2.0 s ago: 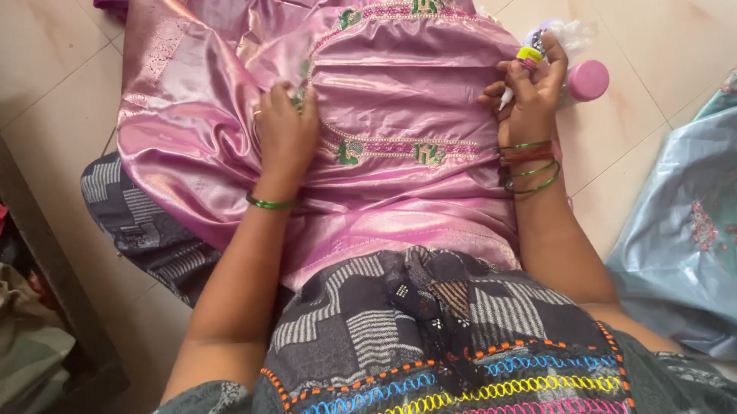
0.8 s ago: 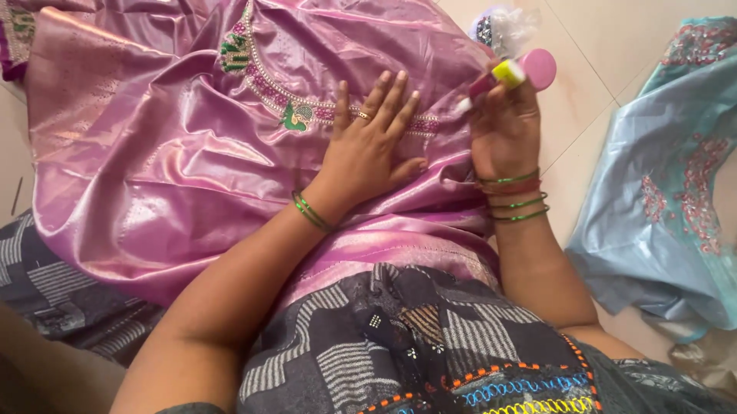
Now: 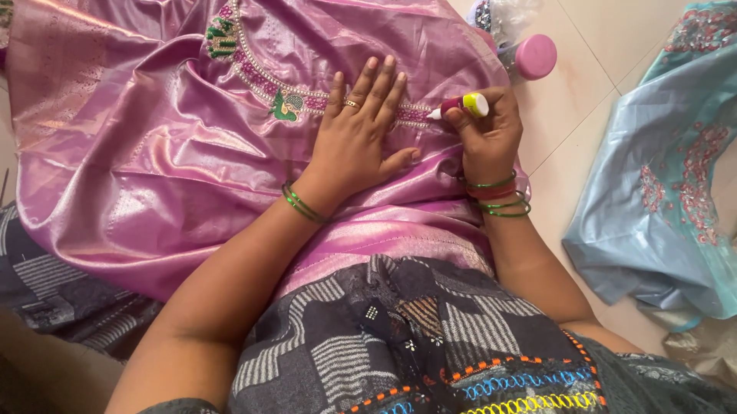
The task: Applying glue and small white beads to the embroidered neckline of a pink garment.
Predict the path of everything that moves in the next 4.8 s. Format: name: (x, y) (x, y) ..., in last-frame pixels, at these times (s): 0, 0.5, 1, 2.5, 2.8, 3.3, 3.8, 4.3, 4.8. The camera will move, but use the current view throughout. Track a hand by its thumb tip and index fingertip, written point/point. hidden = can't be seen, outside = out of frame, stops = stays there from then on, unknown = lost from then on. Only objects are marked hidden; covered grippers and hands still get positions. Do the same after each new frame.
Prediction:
small glue bottle with yellow end: (461, 108) (457, 109) (455, 110) (437, 99) (433, 91) (423, 97) (386, 72) (359, 82) (348, 68)
left hand: (420, 151)/(398, 71) (418, 151)/(396, 71) (411, 144)/(409, 106) (394, 154)/(404, 124) (393, 155)/(402, 129) (391, 156)/(399, 134) (362, 161)/(365, 134) (356, 162)/(357, 136) (357, 166)/(356, 137)
right hand: (451, 109)/(470, 100) (444, 111)/(463, 104) (446, 112)/(466, 105) (427, 103)/(445, 95) (423, 97)/(446, 83) (410, 104)/(429, 92) (377, 83)/(394, 62) (350, 95)/(362, 77) (340, 84)/(353, 64)

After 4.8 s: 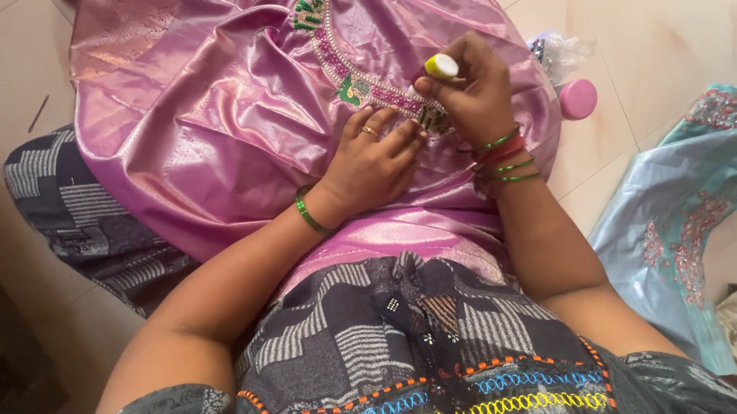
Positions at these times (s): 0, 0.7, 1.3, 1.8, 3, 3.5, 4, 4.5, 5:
small glue bottle with yellow end: (435, 69) (426, 76) (416, 72) (408, 61) (367, 24) (363, 36) (369, 3) (359, 19) outside
left hand: (414, 162)/(421, 135) (414, 162)/(422, 139) (416, 165)/(424, 141) (414, 166)/(424, 142) (405, 165)/(389, 110) stops
right hand: (421, 82)/(442, 66) (413, 89)/(430, 75) (402, 86)/(417, 72) (393, 76)/(411, 62) (353, 41)/(374, 24) (348, 50)/(366, 32) (351, 23)/(373, 6) (346, 37)/(363, 17) (343, 12)/outside

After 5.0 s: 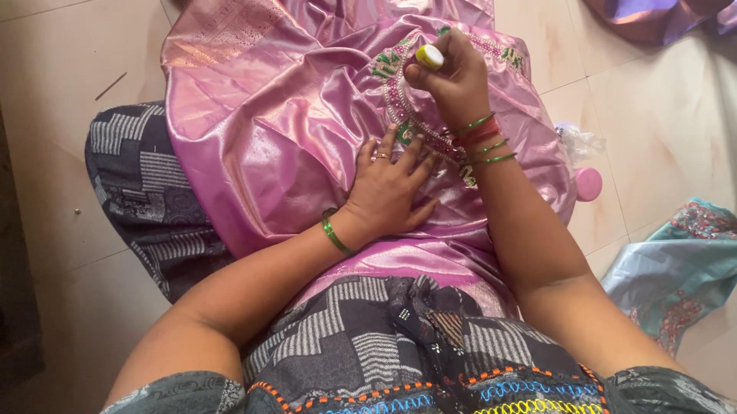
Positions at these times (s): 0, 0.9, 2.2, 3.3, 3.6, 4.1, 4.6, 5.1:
small glue bottle with yellow end: (426, 58) (420, 50) (614, 146) (603, 205) (583, 270) (556, 274) stops
small plastic bag of white beads: hidden hidden hidden hidden hidden outside (533, 390) (557, 199)
left hand: (434, 202)/(433, 154) (434, 202)/(432, 154) (435, 209)/(434, 160) (443, 213)/(456, 196) (460, 222)/(471, 203) (451, 214)/(455, 202) (443, 206)/(445, 199) (497, 233)/(510, 177)
right hand: (410, 68)/(428, 59) (404, 61)/(424, 53) (583, 140)/(588, 141) (552, 205)/(551, 205) (560, 267)/(555, 269) (568, 342)/(573, 342) (509, 387)/(533, 394) (548, 206)/(546, 186)

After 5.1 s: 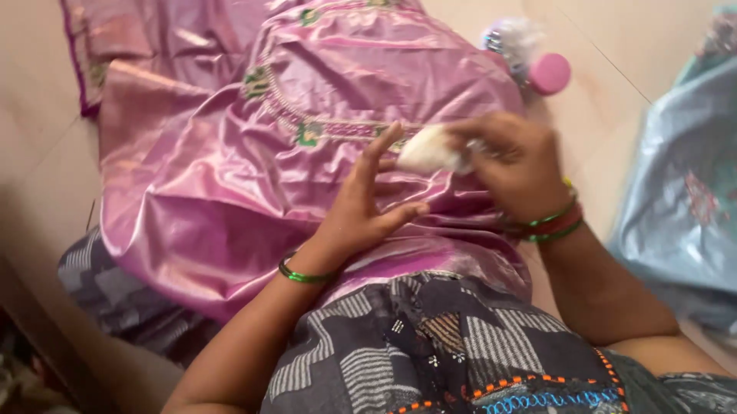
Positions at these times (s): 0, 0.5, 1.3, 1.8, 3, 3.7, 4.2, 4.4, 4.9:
small plastic bag of white beads: (428, 152) (351, 198) (373, 182) (379, 166) (385, 192) (384, 232) (377, 213) (375, 219) (369, 204)
left hand: (422, 198)/(404, 136) (361, 194)/(345, 144) (372, 156)/(373, 133) (360, 136)/(349, 132) (366, 166)/(372, 159) (383, 198)/(374, 199) (368, 193)/(364, 183) (367, 200)/(354, 193) (386, 226)/(362, 181)
right hand: (475, 136)/(459, 117) (404, 148)/(418, 117) (406, 151)/(386, 149) (411, 136)/(421, 137) (414, 178)/(392, 167) (409, 207)/(390, 192) (396, 196)/(393, 189) (383, 204)/(377, 188) (392, 186)/(393, 173)

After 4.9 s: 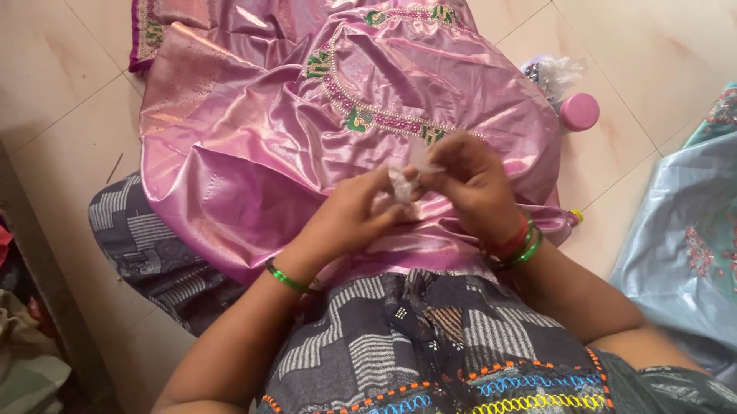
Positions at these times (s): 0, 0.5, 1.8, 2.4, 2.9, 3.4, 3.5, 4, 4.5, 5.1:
small plastic bag of white beads: (403, 187) (398, 185) (389, 220) (410, 222) (403, 206) stops
handful of small white beads: hidden hidden hidden hidden (374, 168) (401, 149) (403, 149) (415, 143) (414, 136) (407, 182)
left hand: (411, 215)/(396, 169) (398, 210)/(385, 179) (393, 195)/(381, 199) (431, 218)/(433, 199) (365, 123)/(411, 110) (394, 97)/(444, 82) (397, 96)/(448, 84) (433, 97)/(470, 106) (435, 94)/(476, 111) (427, 152)/(459, 167)
right hand: (423, 179)/(427, 166) (408, 202)/(407, 182) (363, 236)/(342, 225) (431, 195)/(418, 178) (398, 171)/(371, 160) (414, 158)/(412, 146) (416, 158)/(413, 147) (474, 106)/(483, 102) (486, 100)/(490, 94) (477, 139)/(479, 131)

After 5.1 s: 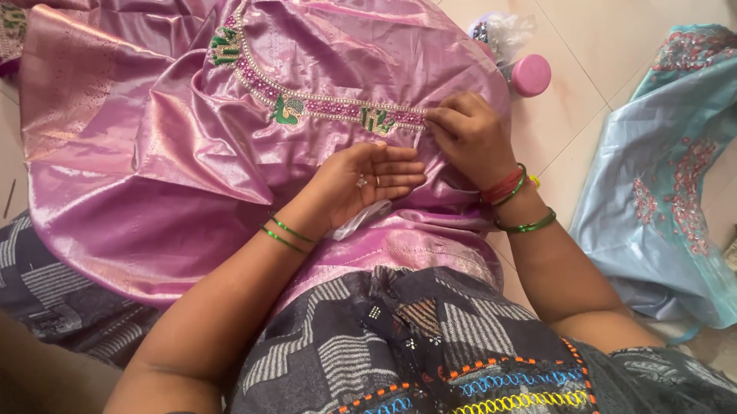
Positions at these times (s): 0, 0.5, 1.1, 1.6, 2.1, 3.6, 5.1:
left hand: (378, 146)/(414, 157) (378, 147)/(414, 158) (377, 148)/(413, 159) (376, 148)/(413, 158) (352, 109)/(416, 129) (368, 144)/(404, 151) (337, 117)/(401, 130)
right hand: (429, 124)/(430, 116) (439, 121)/(434, 113) (432, 124)/(433, 114) (427, 124)/(427, 117) (388, 174)/(374, 161) (417, 116)/(416, 111) (413, 144)/(401, 129)

